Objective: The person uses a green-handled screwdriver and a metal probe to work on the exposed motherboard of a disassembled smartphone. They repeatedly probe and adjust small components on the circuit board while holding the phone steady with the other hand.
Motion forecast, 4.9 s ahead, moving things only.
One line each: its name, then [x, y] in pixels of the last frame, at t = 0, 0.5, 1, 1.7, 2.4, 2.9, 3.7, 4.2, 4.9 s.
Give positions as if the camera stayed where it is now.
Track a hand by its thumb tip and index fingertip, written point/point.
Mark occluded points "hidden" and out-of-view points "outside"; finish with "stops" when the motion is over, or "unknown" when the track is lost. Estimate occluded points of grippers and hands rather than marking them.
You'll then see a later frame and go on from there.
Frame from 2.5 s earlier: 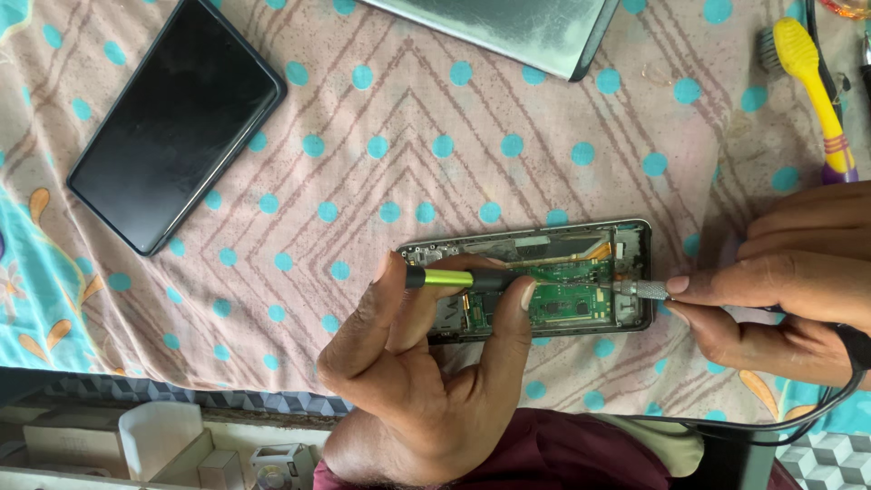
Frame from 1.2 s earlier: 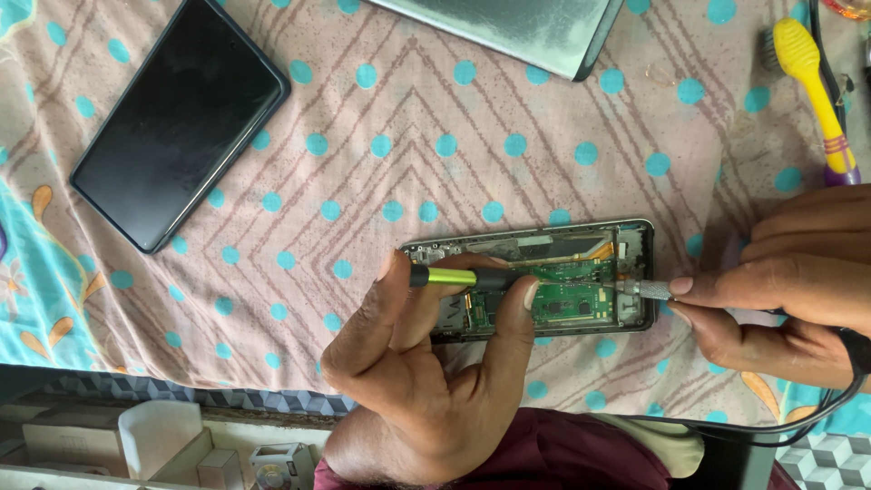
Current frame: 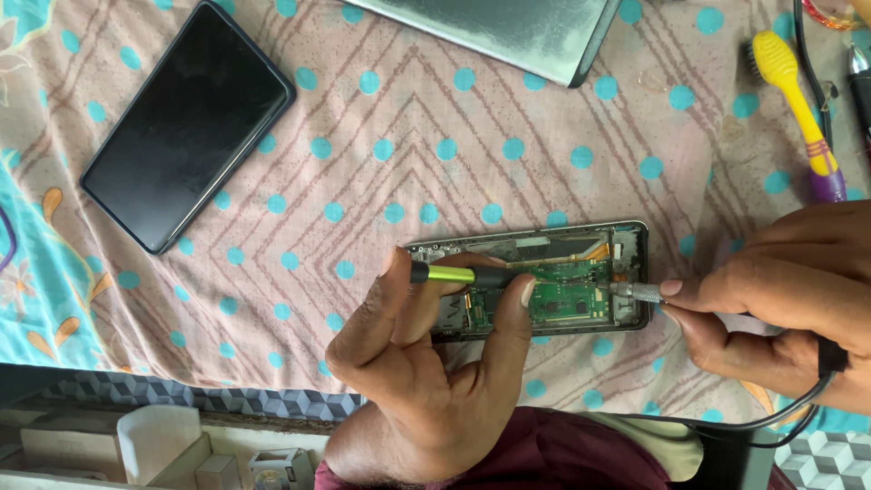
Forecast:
left hand: [524, 290]/[376, 273] [528, 286]/[377, 262] [531, 290]/[422, 265] [529, 285]/[427, 258] [527, 288]/[408, 258] [528, 286]/[391, 258] [530, 288]/[425, 264] [528, 287]/[420, 256] [528, 287]/[432, 268]

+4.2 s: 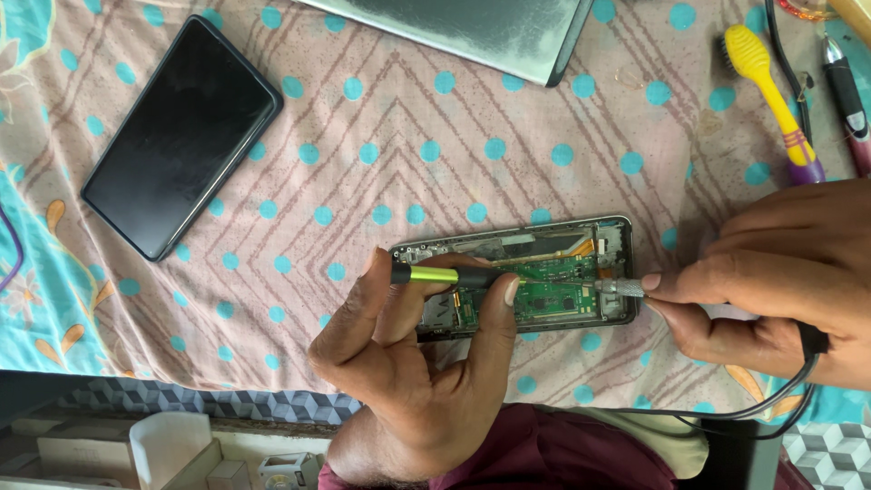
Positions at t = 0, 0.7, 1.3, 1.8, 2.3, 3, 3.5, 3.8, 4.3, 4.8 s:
left hand: [508, 288]/[401, 261] [508, 288]/[413, 272] [509, 291]/[400, 270] [512, 289]/[399, 269] [509, 285]/[404, 260] [509, 290]/[415, 271] [510, 287]/[402, 262] [510, 288]/[408, 264] [512, 287]/[411, 267] [512, 288]/[383, 263]

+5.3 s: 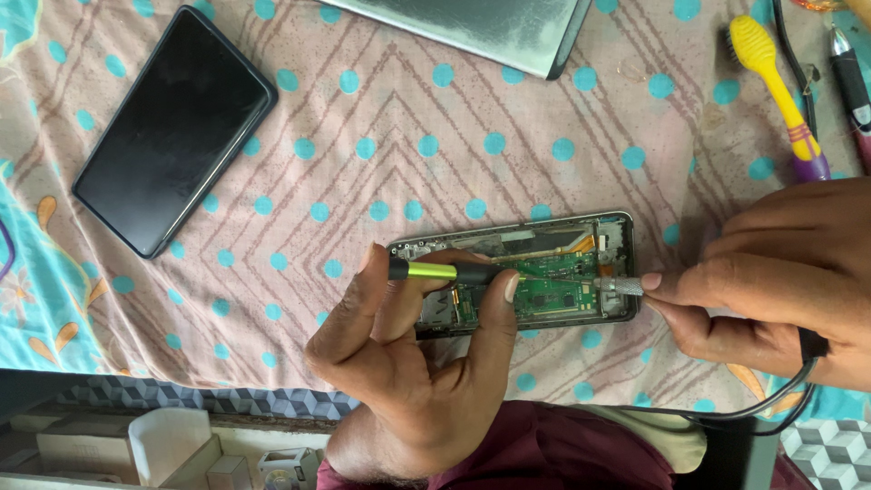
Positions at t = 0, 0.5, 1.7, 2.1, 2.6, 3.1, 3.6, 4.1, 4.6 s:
left hand: [509, 287]/[391, 259] [507, 285]/[392, 260] [510, 284]/[422, 263] [512, 281]/[408, 255] [515, 284]/[398, 253] [512, 286]/[392, 257] [512, 284]/[379, 256] [510, 285]/[360, 262] [513, 284]/[363, 259]

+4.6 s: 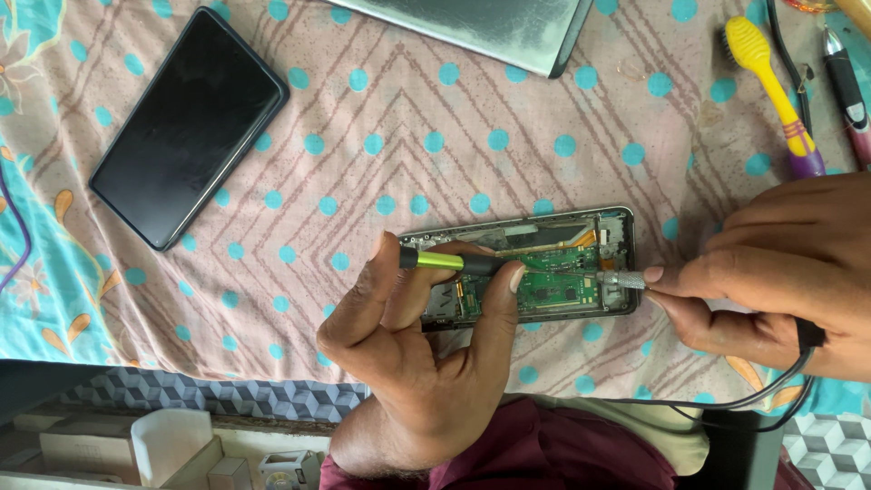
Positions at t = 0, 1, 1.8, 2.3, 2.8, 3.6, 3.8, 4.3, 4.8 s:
left hand: [515, 276]/[372, 246] [513, 279]/[376, 250] [513, 278]/[396, 249] [514, 277]/[378, 245] [514, 278]/[375, 257] [512, 278]/[367, 261] stops
right hand: [660, 307]/[669, 286] [663, 308]/[663, 286] [662, 303]/[664, 287] [652, 305]/[665, 290] [656, 293]/[665, 270] [662, 296]/[658, 270] [654, 301]/[656, 276] [661, 296]/[668, 277] [659, 299]/[670, 280]

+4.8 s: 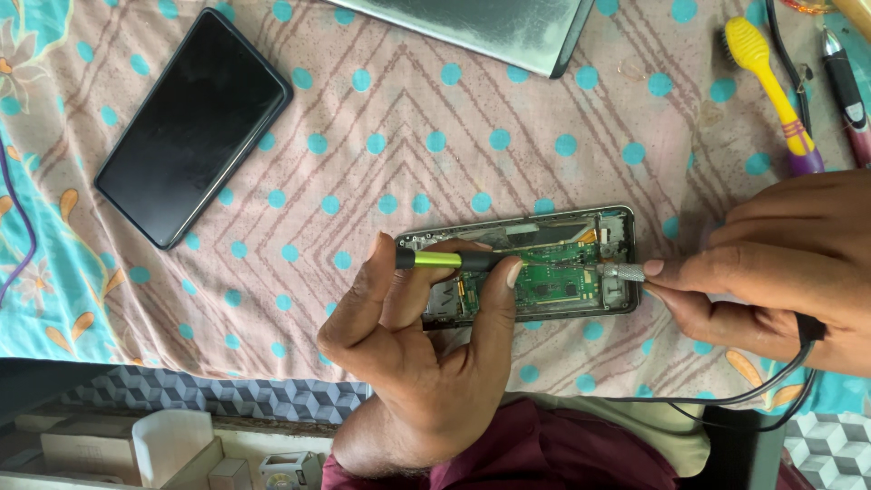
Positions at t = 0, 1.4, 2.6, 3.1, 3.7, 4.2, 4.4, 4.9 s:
green and black screwdriver: [464, 260] [466, 260] [442, 279] [425, 263] [447, 273] [461, 261] [457, 258] [429, 243]
corded metal probe with black handle: [649, 274] [650, 267] [753, 229] [683, 277] [678, 281] [678, 274] [675, 269] [663, 264]
left hand: [510, 274]/[367, 258] [512, 275]/[361, 261] [499, 285]/[414, 263] [470, 283]/[347, 269] [494, 304]/[360, 266] [504, 291]/[377, 246] [497, 289]/[372, 246] [465, 273]/[337, 263]
right hand: [657, 296]/[667, 277] [665, 290]/[659, 263] [735, 243]/[737, 214] [699, 305]/[682, 268] [677, 307]/[666, 278] [676, 299]/[665, 270] [674, 296]/[666, 266] [670, 295]/[661, 269]

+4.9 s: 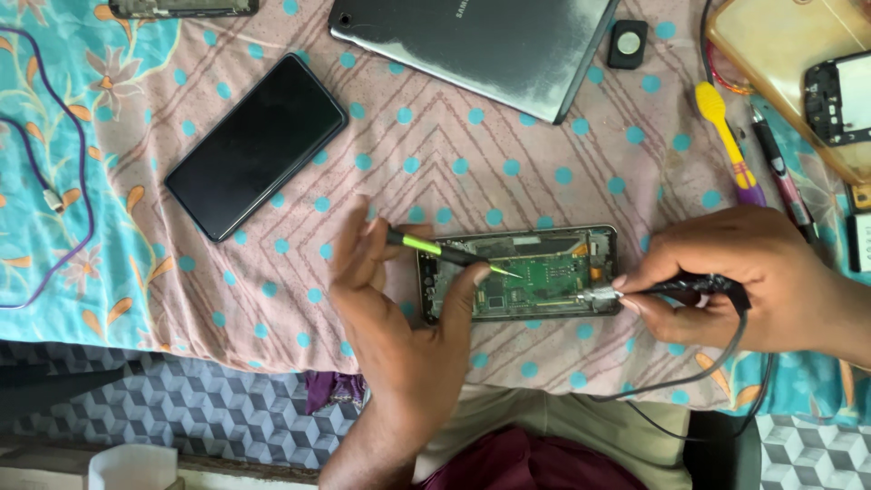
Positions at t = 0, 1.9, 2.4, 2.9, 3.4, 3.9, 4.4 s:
green and black screwdriver: [445, 253] [567, 317] [517, 290] [523, 294] [599, 221] [553, 246] [548, 266]
corded metal probe with black handle: [640, 289] [709, 326] [687, 324] [673, 317] [652, 305] stops
left hand: [474, 278]/[378, 246] outside [475, 333]/[485, 255] [496, 315]/[503, 281] [623, 284]/[699, 217] [568, 286]/[603, 176] [568, 310]/[614, 207]
right hand: [647, 316]/[638, 292] [696, 371]/[697, 337] [685, 364]/[672, 321] [668, 359]/[661, 322] [653, 347]/[643, 309] [648, 338]/[639, 305] [648, 336]/[637, 308]

